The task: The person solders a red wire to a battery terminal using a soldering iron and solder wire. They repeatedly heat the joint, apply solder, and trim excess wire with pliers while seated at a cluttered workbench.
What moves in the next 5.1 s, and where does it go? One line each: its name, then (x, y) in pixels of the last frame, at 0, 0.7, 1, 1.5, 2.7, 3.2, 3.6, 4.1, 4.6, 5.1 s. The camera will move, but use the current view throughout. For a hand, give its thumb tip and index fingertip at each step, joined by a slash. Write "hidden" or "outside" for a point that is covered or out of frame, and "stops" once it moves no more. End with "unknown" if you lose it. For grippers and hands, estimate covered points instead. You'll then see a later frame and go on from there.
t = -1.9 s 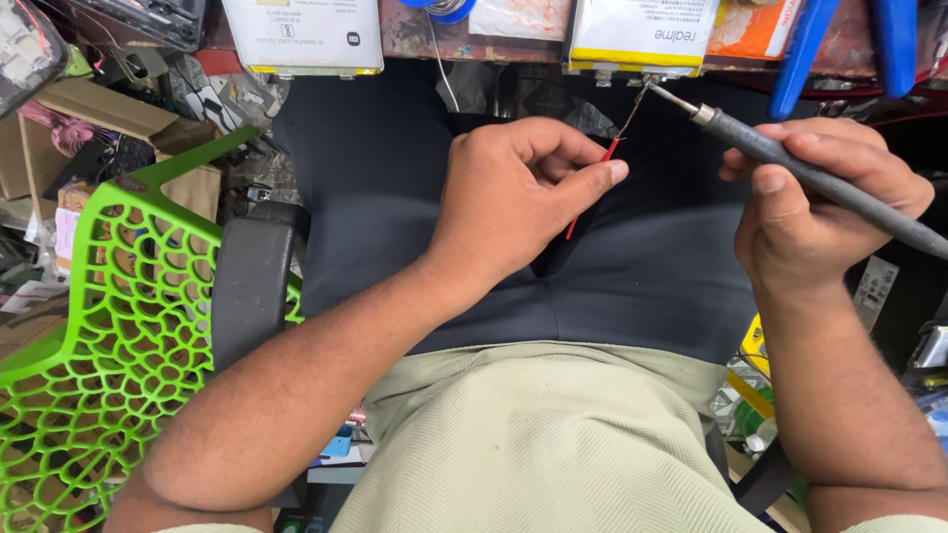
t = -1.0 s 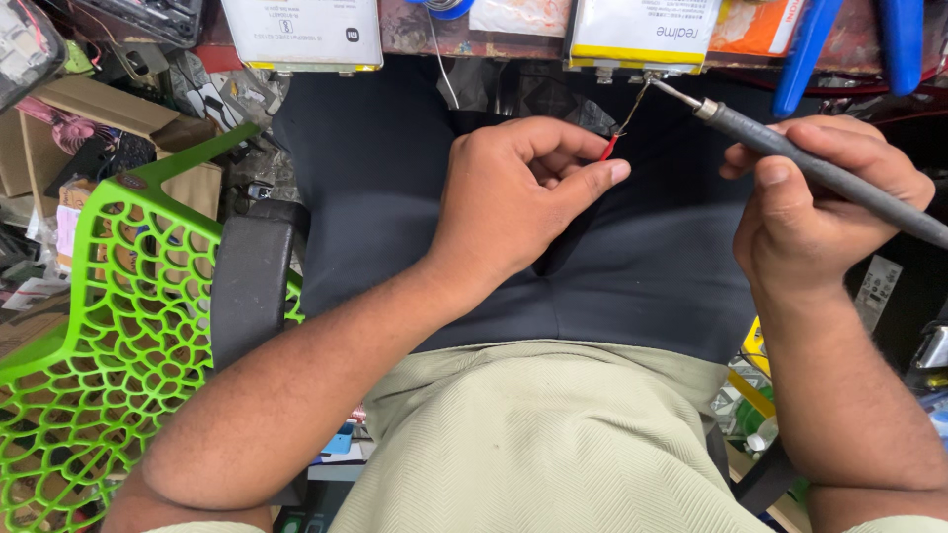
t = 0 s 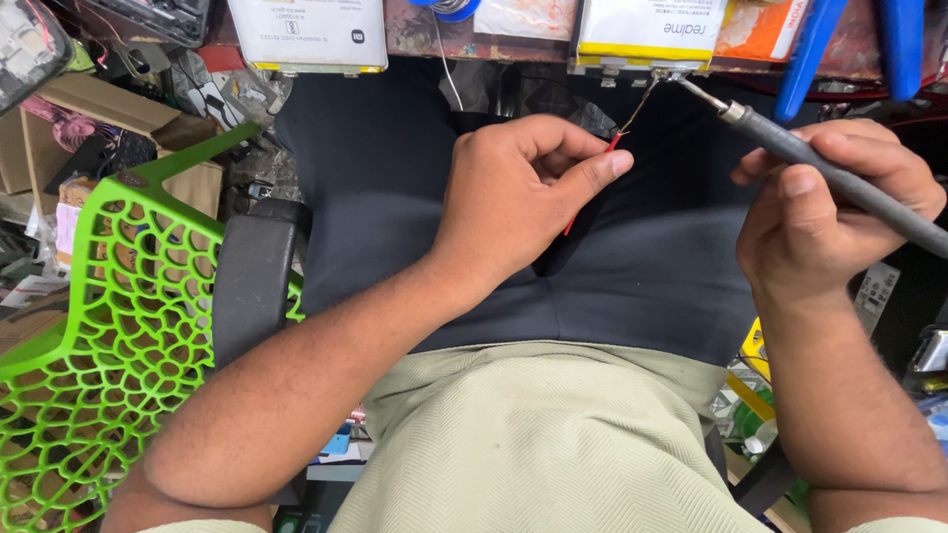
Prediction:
right hand: (794, 170)/(835, 151) (795, 172)/(832, 154) (791, 174)/(830, 155) (782, 177)/(827, 154) (771, 170)/(798, 148) (769, 169)/(803, 146) (770, 170)/(805, 148) (808, 179)/(852, 156) (797, 171)/(838, 152) (796, 173)/(842, 154)

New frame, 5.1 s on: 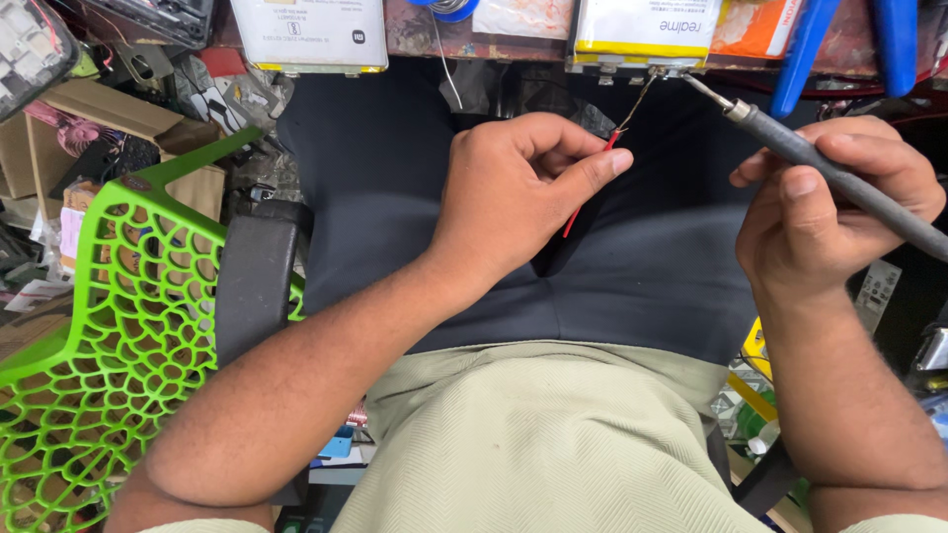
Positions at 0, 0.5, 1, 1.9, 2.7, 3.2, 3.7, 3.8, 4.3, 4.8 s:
soldering iron with grey handle: (832, 173) (831, 175) (830, 175) (819, 176) (794, 185) (826, 173) (849, 167) (851, 165) (853, 171) (805, 170)
red wire with stripped end: (613, 139) (611, 140) (610, 142) (609, 144) (609, 138) (619, 125) (613, 121) (613, 119) (611, 97) (610, 82)
left hand: (620, 159)/(602, 159) (617, 159)/(599, 158) (618, 160)/(600, 160) (617, 162)/(601, 164) (619, 159)/(600, 151) (621, 144)/(615, 131) (611, 137)/(606, 134) (612, 137)/(605, 131) (606, 111)/(601, 92) (606, 95)/(599, 73)
right hand: (797, 170)/(844, 151) (796, 171)/(841, 152) (792, 169)/(837, 150) (782, 173)/(827, 152) (759, 183)/(794, 155) (792, 173)/(835, 145) (811, 163)/(859, 139) (814, 164)/(864, 140) (813, 168)/(860, 145) (752, 157)/(785, 143)

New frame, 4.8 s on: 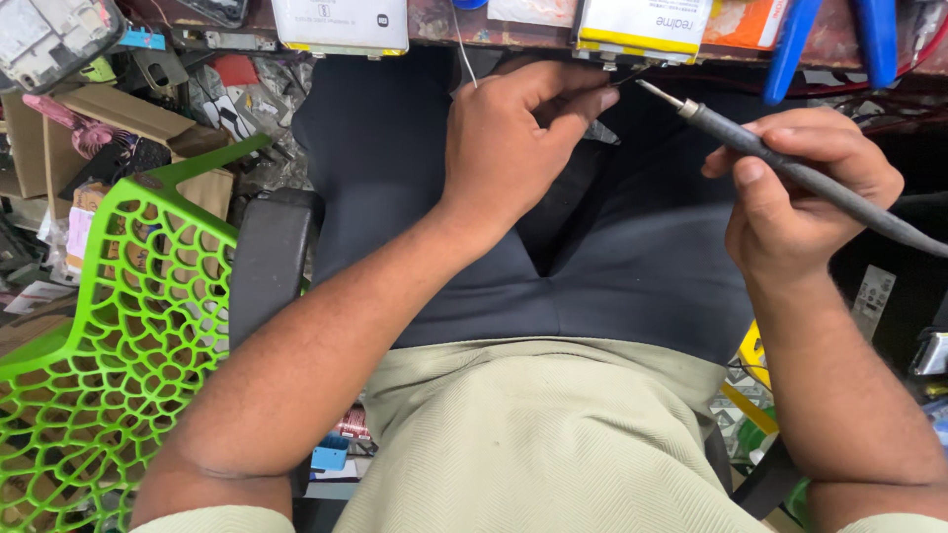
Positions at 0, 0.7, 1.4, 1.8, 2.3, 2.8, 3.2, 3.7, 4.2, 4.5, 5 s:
left hand: (609, 96)/(603, 77) (607, 111)/(613, 82) (606, 112)/(608, 83) (607, 106)/(615, 80) (611, 102)/(618, 82) (605, 104)/(602, 81) (602, 103)/(601, 84) (600, 106)/(596, 86) (599, 108)/(593, 89) (597, 103)/(592, 88) (592, 104)/(587, 87)
right hand: (744, 157)/(774, 144) (764, 156)/(795, 140) (760, 160)/(799, 134) (760, 157)/(801, 133) (750, 153)/(784, 138) (747, 152)/(781, 133) (758, 153)/(794, 134) (752, 152)/(787, 134) (746, 150)/(778, 134) (752, 153)/(793, 131) (752, 154)/(779, 136)

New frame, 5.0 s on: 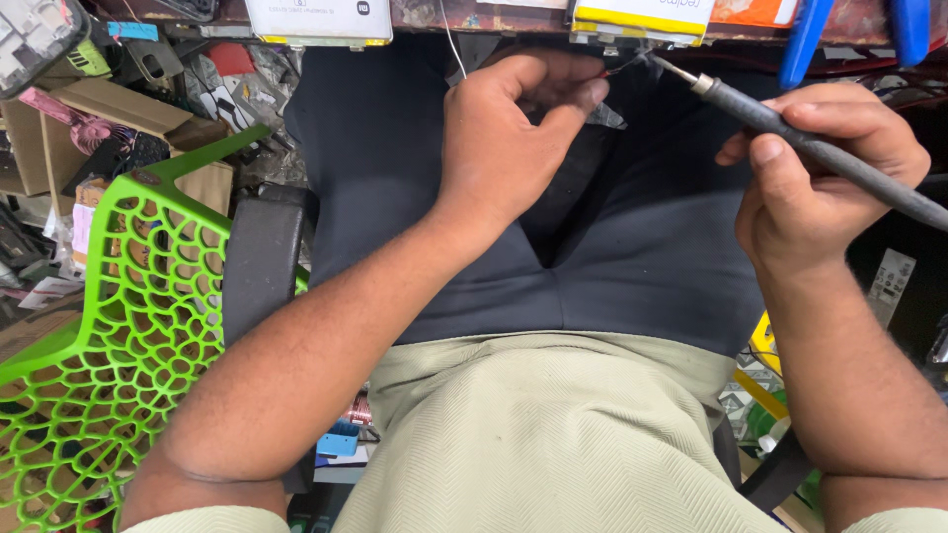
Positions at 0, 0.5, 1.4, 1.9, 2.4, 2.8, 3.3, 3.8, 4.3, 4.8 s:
soldering iron with grey handle: (803, 144) (799, 129) (807, 137) (723, 202) (676, 165) (673, 161) stops
right hand: (764, 138)/(794, 119) (763, 130)/(794, 109) (773, 137)/(801, 119) (659, 185)/(689, 155) (611, 150)/(631, 119) stops

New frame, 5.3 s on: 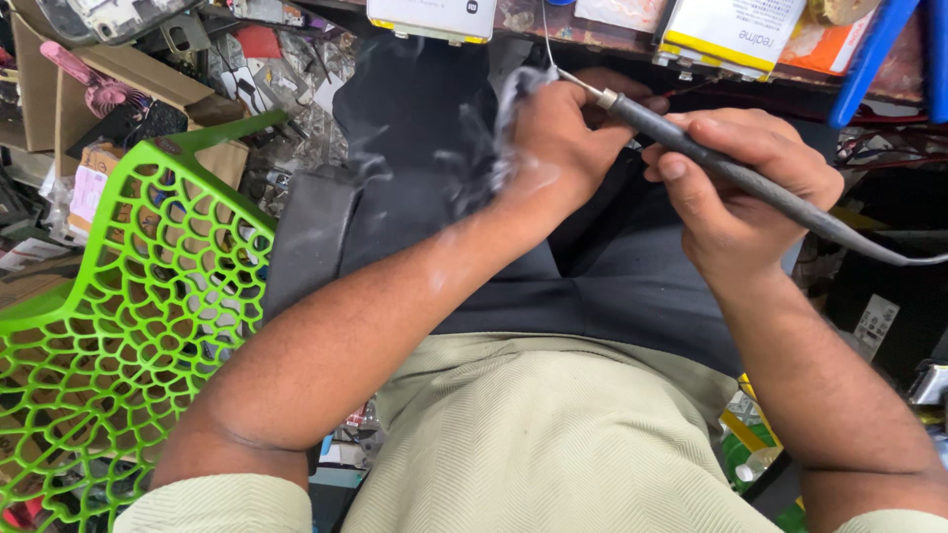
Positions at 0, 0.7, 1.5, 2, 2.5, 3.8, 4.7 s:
soldering iron with grey handle: (720, 166) (878, 214) (851, 194) (846, 190) (844, 186) (842, 196) (839, 196)
left hand: (650, 111)/(649, 104) (644, 114)/(614, 111) (660, 108)/(645, 102) stops
right hand: (667, 150)/(692, 121) (862, 209)/(893, 197) (807, 180)/(851, 168) (800, 179)/(849, 165) (802, 172)/(849, 162) (795, 174)/(837, 163) (792, 172)/(832, 162)

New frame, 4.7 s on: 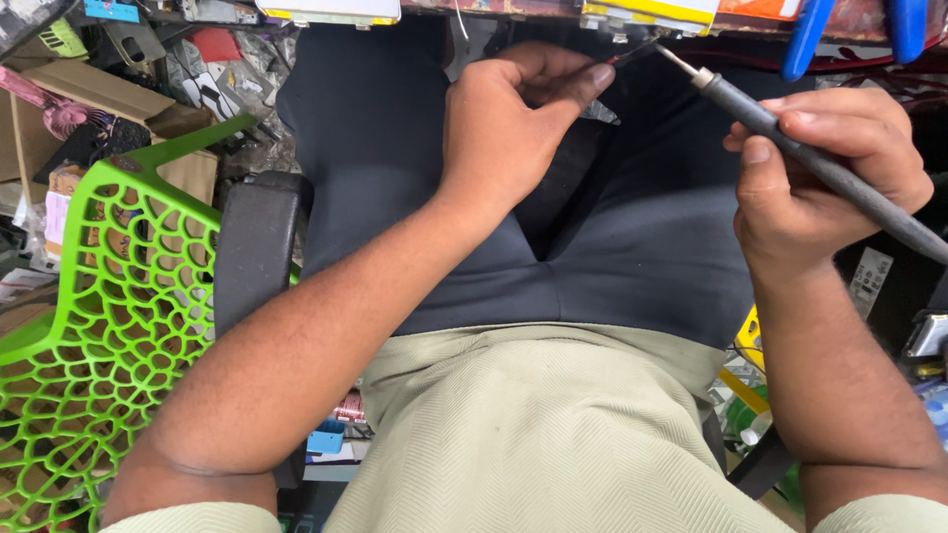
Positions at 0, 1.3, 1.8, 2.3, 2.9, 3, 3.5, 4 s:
soldering iron with grey handle: (803, 154) (801, 152) (717, 186) (663, 132) (656, 143) (657, 140) (737, 211) (747, 199)
left hand: (606, 74)/(590, 72) (606, 75)/(591, 71) (591, 74)/(585, 63) (580, 89)/(579, 78) (580, 91)/(586, 77) (580, 91)/(581, 82) (595, 76)/(587, 67) (593, 74)/(589, 73)
right hand: (754, 132)/(794, 118) (755, 136)/(795, 117) (667, 170)/(707, 150) (611, 121)/(631, 87) (602, 123)/(623, 100) (603, 118)/(624, 95) (696, 168)/(732, 161) (708, 168)/(749, 159)

